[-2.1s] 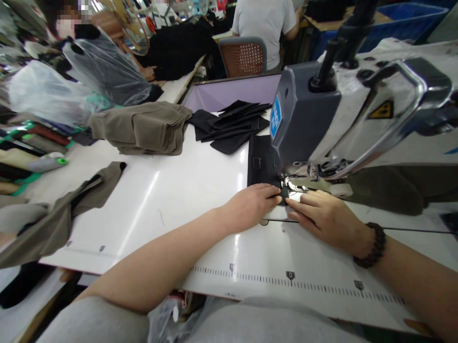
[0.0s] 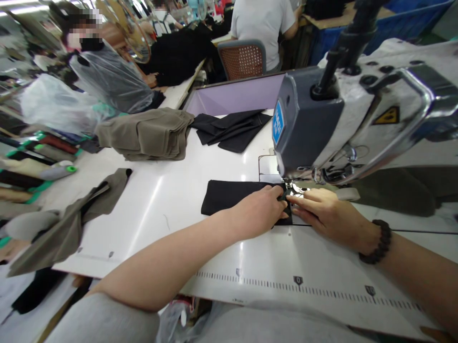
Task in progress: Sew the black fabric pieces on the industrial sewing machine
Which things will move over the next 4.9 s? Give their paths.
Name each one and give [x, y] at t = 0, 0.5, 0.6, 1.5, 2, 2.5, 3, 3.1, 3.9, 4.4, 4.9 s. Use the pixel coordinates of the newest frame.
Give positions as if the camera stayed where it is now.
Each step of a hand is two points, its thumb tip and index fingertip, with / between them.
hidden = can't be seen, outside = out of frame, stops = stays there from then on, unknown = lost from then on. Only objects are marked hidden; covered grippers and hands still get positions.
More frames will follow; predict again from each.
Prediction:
black folded fabric piece: [240, 196] [241, 196] [241, 197] [247, 193] [244, 180] [242, 175] [241, 176] [241, 190] [257, 238] [268, 187] [270, 179]
left hand: [287, 215]/[279, 211] [286, 215]/[280, 211] [289, 216]/[283, 211] [283, 217]/[289, 211] [282, 199]/[288, 197] [281, 188]/[283, 188] [270, 192]/[273, 183] [268, 211]/[274, 199] [240, 217]/[245, 198] [280, 218]/[278, 193] [284, 200]/[282, 182]
right hand: [296, 210]/[287, 200] [295, 209]/[287, 201] [296, 210]/[289, 201] [298, 220]/[294, 210] [297, 207]/[291, 198] [297, 207]/[291, 199] [305, 205]/[302, 204] [311, 203]/[313, 208] [306, 213]/[305, 217] [305, 220]/[296, 216] [297, 220]/[291, 212]

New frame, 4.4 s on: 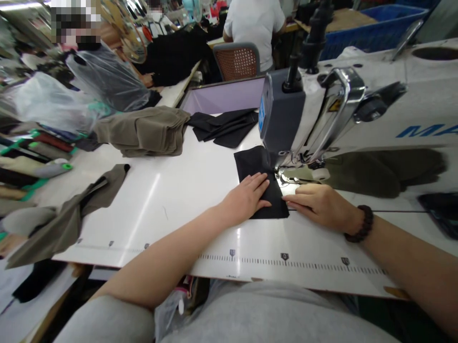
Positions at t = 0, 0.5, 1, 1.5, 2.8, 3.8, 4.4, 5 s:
black folded fabric piece: [259, 178] [260, 169] [260, 164] [260, 162] [255, 149] [239, 190] [239, 181] [236, 165]
left hand: [270, 205]/[268, 183] [274, 188]/[272, 173] [272, 185]/[271, 171] [271, 184]/[270, 172] [272, 180]/[272, 180] [272, 213]/[276, 206] [268, 202]/[275, 196] [269, 180]/[273, 178]
right hand: [290, 204]/[284, 202] [284, 204]/[280, 200] [284, 201]/[278, 194] [283, 200]/[278, 193] [285, 194]/[280, 189] [289, 210]/[284, 207] [286, 206]/[282, 201] [285, 196]/[280, 188]

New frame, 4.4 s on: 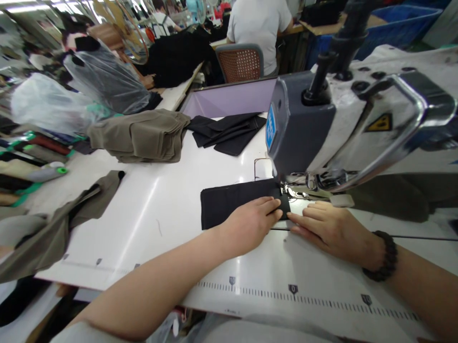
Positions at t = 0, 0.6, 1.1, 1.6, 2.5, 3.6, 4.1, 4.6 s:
black folded fabric piece: [242, 200] [238, 180] [237, 179] [219, 137] [230, 146] stops
black fabric piece with olive reverse side: hidden hidden hidden hidden [376, 187] [401, 185] [387, 186] [383, 195]
left hand: [274, 222]/[282, 214] [274, 195]/[278, 191] [274, 192]/[278, 190] [241, 162]/[247, 155] outside unknown
right hand: [295, 228]/[290, 219] [293, 214]/[286, 203] [293, 215]/[286, 203] [297, 220]/[287, 211] [401, 152]/[381, 164] [344, 188]/[345, 182] [340, 193]/[334, 198] [360, 188]/[349, 188]

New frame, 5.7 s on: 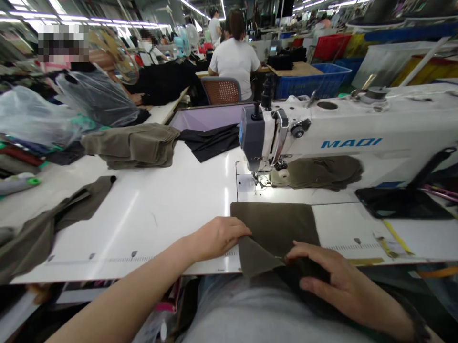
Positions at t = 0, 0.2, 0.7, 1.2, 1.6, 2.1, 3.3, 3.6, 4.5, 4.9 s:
black fabric piece with olive reverse side: [278, 240] [257, 230] [248, 215] [246, 217] [246, 217] [246, 216] [249, 219] [244, 216] [244, 195] [244, 184]
left hand: [240, 234]/[254, 235] [215, 231]/[227, 236] [218, 221]/[218, 212] [218, 220]/[220, 211] [218, 218]/[220, 208] [218, 217]/[221, 208] [214, 216]/[218, 210] [229, 216]/[235, 212] [238, 190]/[241, 183] [253, 198]/[253, 188]
right hand: [301, 280]/[289, 261] [308, 304]/[280, 245] [282, 218]/[285, 206] [283, 223]/[279, 217] [281, 218]/[279, 214] [281, 218]/[279, 213] [277, 218]/[280, 214] [268, 217]/[258, 211] [260, 211]/[254, 211] [264, 204]/[257, 200]

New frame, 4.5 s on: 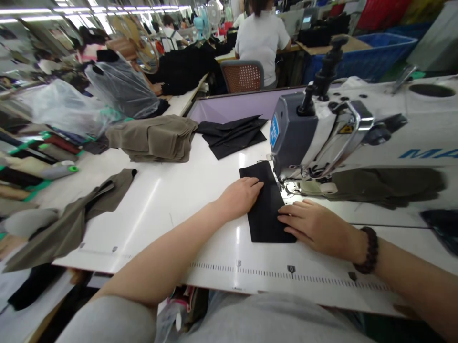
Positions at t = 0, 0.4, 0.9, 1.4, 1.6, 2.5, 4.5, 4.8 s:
black fabric piece with olive reverse side: [266, 202] [267, 188] [268, 184] [268, 183] [269, 183] [266, 176] [242, 184] [242, 196]
left hand: [259, 194]/[263, 186] [277, 206]/[277, 193] [280, 204]/[278, 190] [280, 201]/[280, 189] [280, 201]/[280, 189] [280, 211]/[278, 206] [277, 199]/[271, 197] [280, 211]/[274, 207]
right hand: [287, 225]/[278, 223] [291, 216]/[282, 209] [291, 211]/[284, 203] [292, 210]/[284, 200] [291, 209]/[284, 200] [291, 214]/[286, 210] unknown

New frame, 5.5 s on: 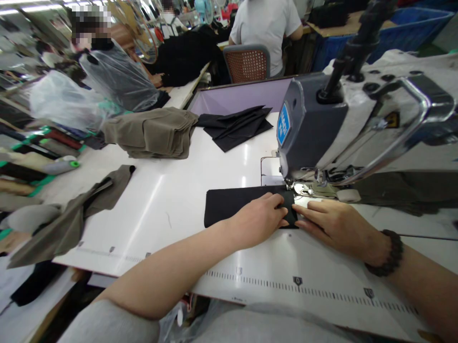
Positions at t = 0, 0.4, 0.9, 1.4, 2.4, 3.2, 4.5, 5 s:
black fabric piece with olive reverse side: [247, 205] [249, 205] [248, 190] [246, 176] [257, 193] [270, 184] [271, 177] [268, 167]
left hand: [288, 223]/[282, 218] [290, 235]/[291, 229] [279, 214]/[287, 207] [281, 193]/[284, 193] [235, 195]/[237, 169] [281, 209]/[284, 193] [282, 215]/[284, 211] [282, 202]/[283, 198]
right hand: [300, 222]/[293, 210] [299, 235]/[296, 225] [297, 219]/[293, 208] [297, 214]/[291, 200] [298, 214]/[291, 201] [298, 217]/[292, 209] [299, 225]/[294, 217] [296, 213]/[291, 202]

